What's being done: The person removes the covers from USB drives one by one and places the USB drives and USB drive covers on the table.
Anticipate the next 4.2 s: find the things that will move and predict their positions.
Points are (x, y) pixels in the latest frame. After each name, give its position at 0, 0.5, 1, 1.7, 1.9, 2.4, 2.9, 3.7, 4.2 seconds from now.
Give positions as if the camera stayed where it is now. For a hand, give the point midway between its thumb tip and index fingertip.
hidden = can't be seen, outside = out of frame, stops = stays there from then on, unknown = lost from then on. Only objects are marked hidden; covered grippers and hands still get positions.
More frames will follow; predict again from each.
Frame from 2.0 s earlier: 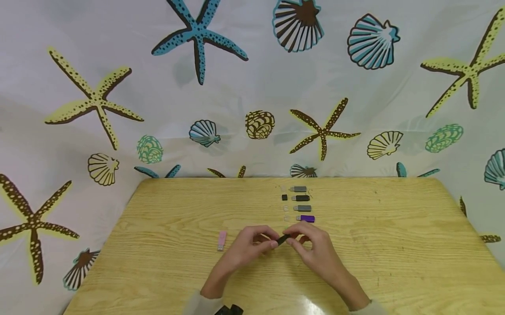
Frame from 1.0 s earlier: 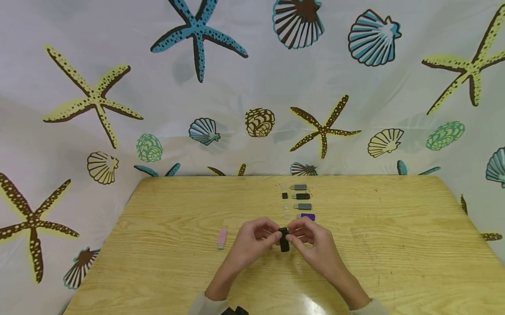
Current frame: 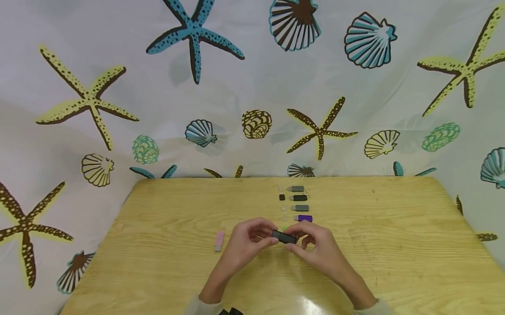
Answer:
black USB drive: (288, 239) (291, 239) (294, 242) (296, 244) (297, 245) (297, 247) (315, 236) (314, 234) (310, 236)
black USB cap: (276, 234) (279, 236) (281, 240) (283, 242) (283, 244) (285, 245) (282, 241) (278, 236) (284, 240)
left hand: (263, 227) (267, 229) (269, 233) (272, 235) stops
right hand: (269, 232) (271, 233) (274, 235) (277, 236) (278, 237) (279, 239) (294, 230) (296, 228) (291, 230)

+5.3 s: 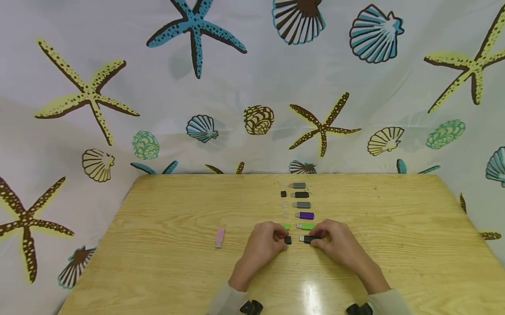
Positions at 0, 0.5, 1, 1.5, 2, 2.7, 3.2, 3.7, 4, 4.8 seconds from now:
pink USB drive: (220, 236) (220, 236) (220, 236) (221, 235) (221, 234) (223, 229) (240, 228) (261, 233) (264, 235) (277, 244)
clear USB cap: (218, 245) (218, 245) hidden hidden hidden hidden (243, 239) (268, 241) (273, 241) (274, 235)
left hand: (271, 232) (261, 224) (242, 217) (219, 216) (214, 225) (217, 220) (231, 218) (247, 222) (251, 224) (264, 231)
right hand: (291, 231) (292, 223) (292, 216) (291, 215) (288, 217) (272, 225) (263, 229) (257, 233) (258, 234) (265, 230)

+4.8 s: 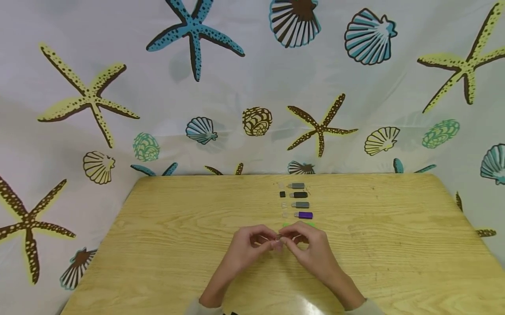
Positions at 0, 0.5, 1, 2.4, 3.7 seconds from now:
pink USB drive: (276, 243) (281, 237) (287, 237) (315, 245) (312, 253)
clear USB cap: (273, 234) (274, 230) (276, 234) (282, 247) (287, 253)
left hand: (263, 231) (260, 225) (264, 226) (269, 237) (273, 243)
right hand: (264, 229) (264, 227) (269, 228) (299, 237) (293, 243)

